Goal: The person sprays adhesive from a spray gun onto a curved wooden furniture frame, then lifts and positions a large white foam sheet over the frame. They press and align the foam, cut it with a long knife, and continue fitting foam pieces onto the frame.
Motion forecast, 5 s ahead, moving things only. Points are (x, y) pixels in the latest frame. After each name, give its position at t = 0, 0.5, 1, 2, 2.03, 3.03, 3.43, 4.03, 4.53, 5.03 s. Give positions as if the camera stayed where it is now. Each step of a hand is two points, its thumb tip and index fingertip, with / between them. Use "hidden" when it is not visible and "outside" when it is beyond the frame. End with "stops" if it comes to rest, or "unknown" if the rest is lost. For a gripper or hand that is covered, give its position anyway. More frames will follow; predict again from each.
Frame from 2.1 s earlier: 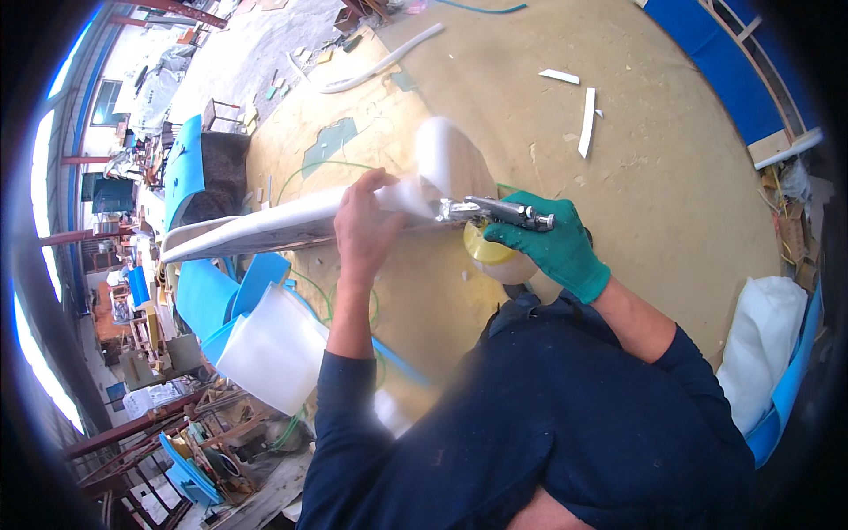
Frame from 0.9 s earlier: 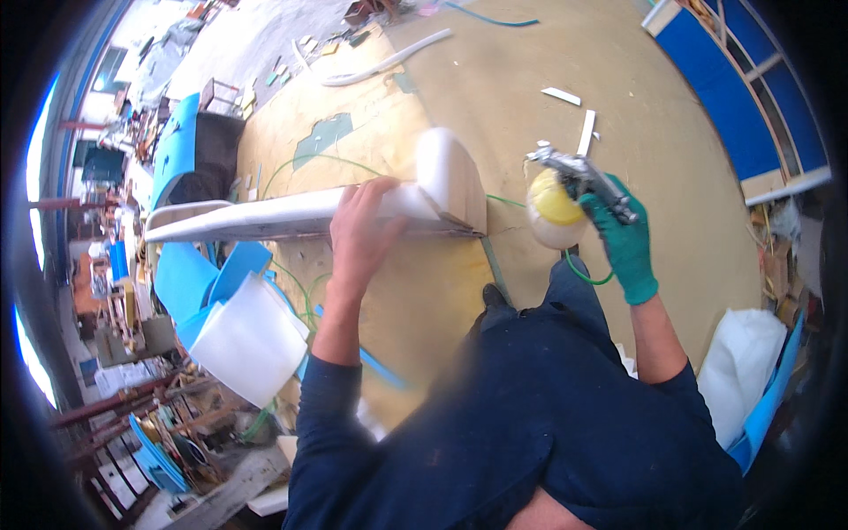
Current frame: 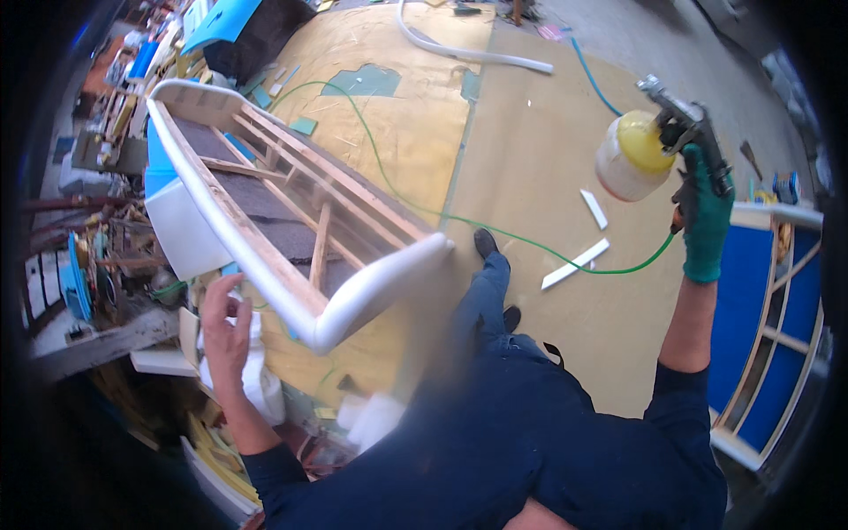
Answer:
spray gun with glue cup and green hose: (659, 139) outside hidden outside outside (224, 0) (224, 0) hidden hidden hidden
left hand: (245, 307)/(239, 279) (219, 146)/(215, 148) (375, 142)/(376, 154) (279, 86)/(280, 93) (285, 84)/(287, 91) (354, 2)/(361, 6) (412, 7)/(412, 15) (450, 54)/(450, 63) (437, 269)/(451, 298) (390, 320)/(398, 366)

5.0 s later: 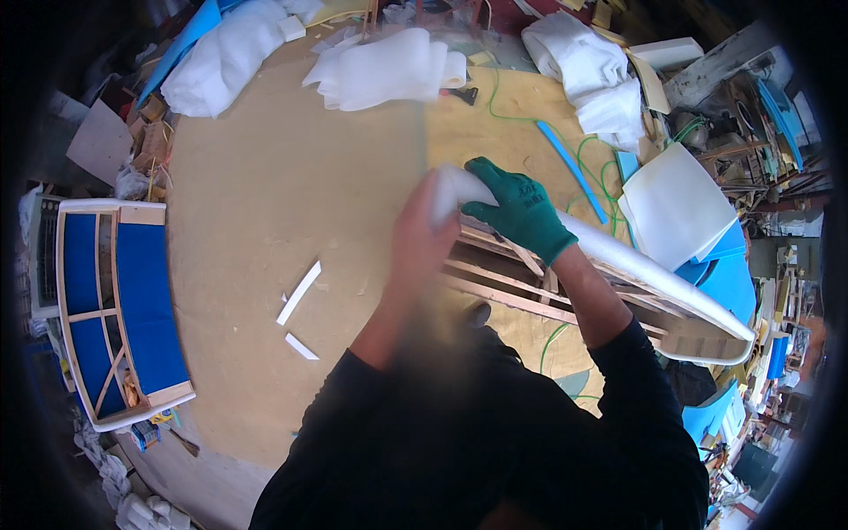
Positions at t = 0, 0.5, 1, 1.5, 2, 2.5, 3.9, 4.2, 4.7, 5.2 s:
curved wooden furniture frame with white foam edging: (583, 278) (583, 278) (583, 278) (583, 278) (583, 278) (583, 278) (583, 278) (574, 265) (595, 266) (621, 272)
left hand: (458, 213)/(434, 170) (454, 213)/(431, 174) (453, 212)/(435, 171) (452, 213)/(432, 172) (457, 214)/(433, 174) (447, 196)/(433, 168) (406, 117)/(417, 119) (441, 149)/(447, 150) (509, 167)/(512, 134) (643, 232)/(656, 198)
right hand: (472, 209)/(474, 166) (469, 194)/(461, 172) (467, 193)/(458, 174) (466, 205)/(459, 171) (468, 193)/(460, 175) (464, 191)/(457, 173) (649, 217)/(648, 193) (619, 328)/(621, 316) (552, 381)/(546, 376) (546, 465)/(540, 460)

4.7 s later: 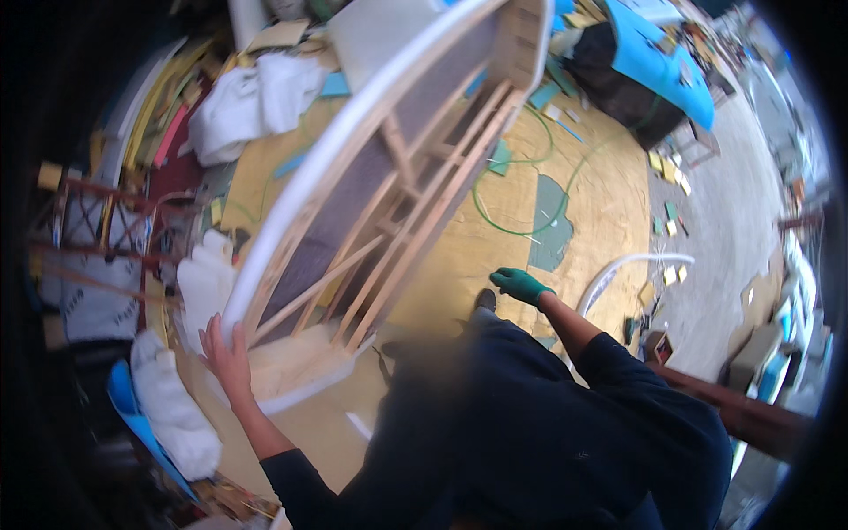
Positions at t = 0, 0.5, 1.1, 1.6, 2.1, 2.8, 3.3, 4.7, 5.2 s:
curved wooden furniture frame with white foam edging: (384, 199) (417, 155) (417, 136) (401, 149) (397, 170) stops
left hand: (236, 329)/(216, 317) (309, 183)/(280, 159) (374, 109)/(348, 91) (371, 113)/(338, 95) (524, 249)/(517, 250) (543, 119)/(536, 127) (609, 220)/(604, 223) (732, 61)/(727, 61) (632, 189)/(627, 202)
right hand: (497, 280)/(495, 278) (613, 291)/(606, 294) (604, 253)/(597, 257) (618, 202)/(611, 206) (647, 163)/(643, 168) (659, 161)/(657, 164) (661, 119)/(661, 123) (660, 132)/(659, 135) (678, 104)/(676, 108)

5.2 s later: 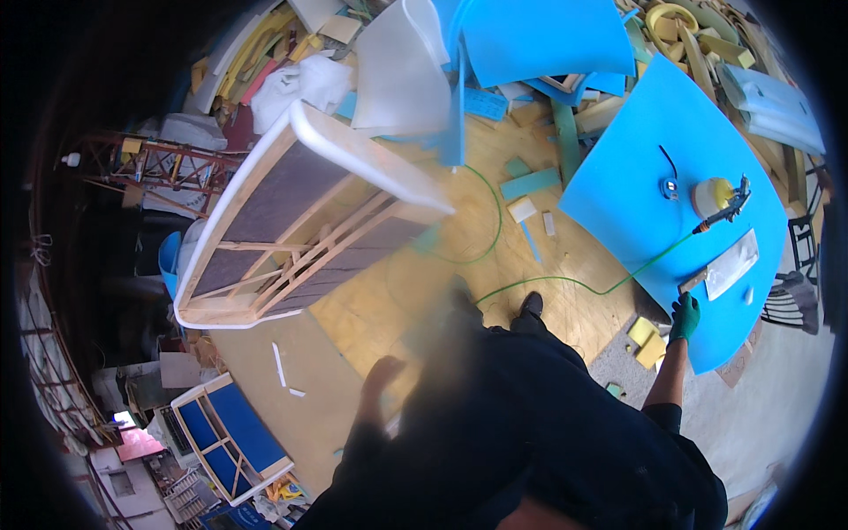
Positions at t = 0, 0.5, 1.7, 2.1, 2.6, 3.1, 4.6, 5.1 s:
curved wooden furniture frame with white foam edging: (302, 232) (302, 232) (302, 232) (302, 232) (302, 232) (302, 232) (311, 283) (266, 286)
left hand: (403, 360)/(400, 365) (413, 335)/(413, 339) (404, 391)/(406, 386) (407, 385)/(409, 383) (416, 397)/(418, 394) (371, 389)/(372, 384) (209, 329)/(213, 317) (181, 340)/(182, 331)
right hand: (686, 293)/(680, 296) (691, 274)/(688, 273) (697, 239)/(718, 249) (712, 210)/(736, 213) (645, 258)/(663, 254) (435, 262)/(433, 257) (316, 229)/(322, 212) (238, 233)/(232, 230)

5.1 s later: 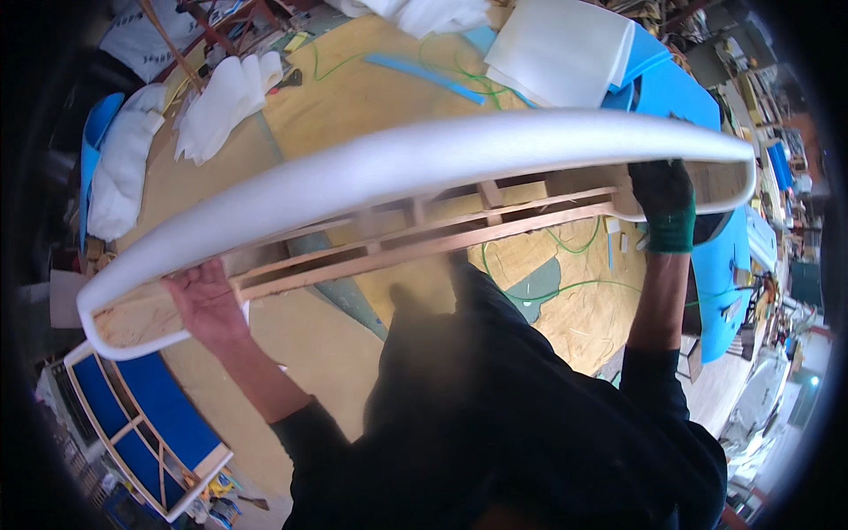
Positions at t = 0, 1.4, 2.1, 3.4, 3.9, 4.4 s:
curved wooden furniture frame with white foam edging: (424, 199) (366, 229) (482, 203) stops
left hand: (167, 283)/(172, 255) (182, 330)/(179, 316) (254, 324)/(253, 325) (618, 206)/(613, 212) (581, 309)/(575, 315) (622, 368)/(616, 365)
right hand: (674, 157)/(659, 138) (429, 140)/(402, 125) (449, 266)/(443, 252) (686, 329)/(681, 328) (732, 281)/(733, 288) (754, 281)/(751, 279)

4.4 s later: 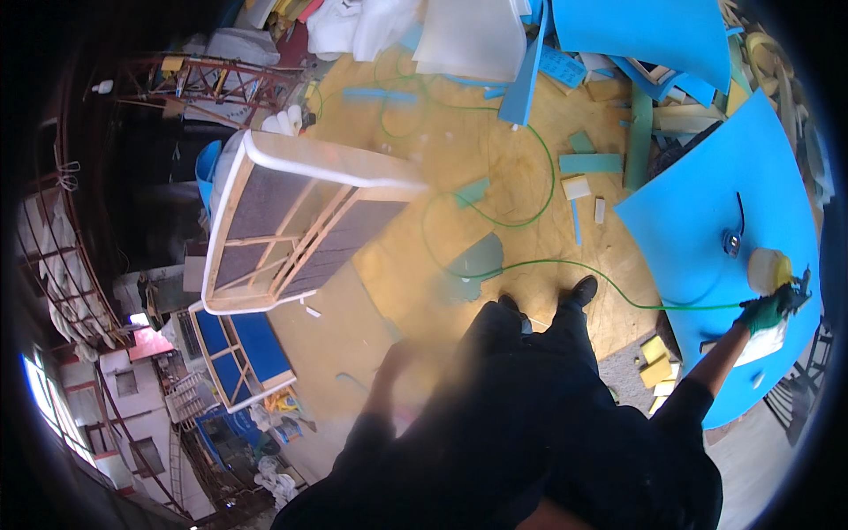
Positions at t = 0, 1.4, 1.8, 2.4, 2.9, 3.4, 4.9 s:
spray gun with glue cup and green hose: (778, 280) (330, 51) (304, 72) (296, 91) (294, 100) (290, 97) (309, 89)
left hand: (418, 350)/(419, 345) (433, 230)/(434, 237) (426, 157)/(432, 164) (489, 114)/(503, 123) (492, 34)/(501, 38) (483, 10)/(492, 12) (493, 6)/(501, 12)
right hand: (788, 287)/(788, 281) (319, 32)/(320, 31) (294, 64)/(290, 71) (282, 86)/(282, 98) (283, 100)/(283, 106) (281, 95)/(281, 100) (300, 87)/(301, 94)

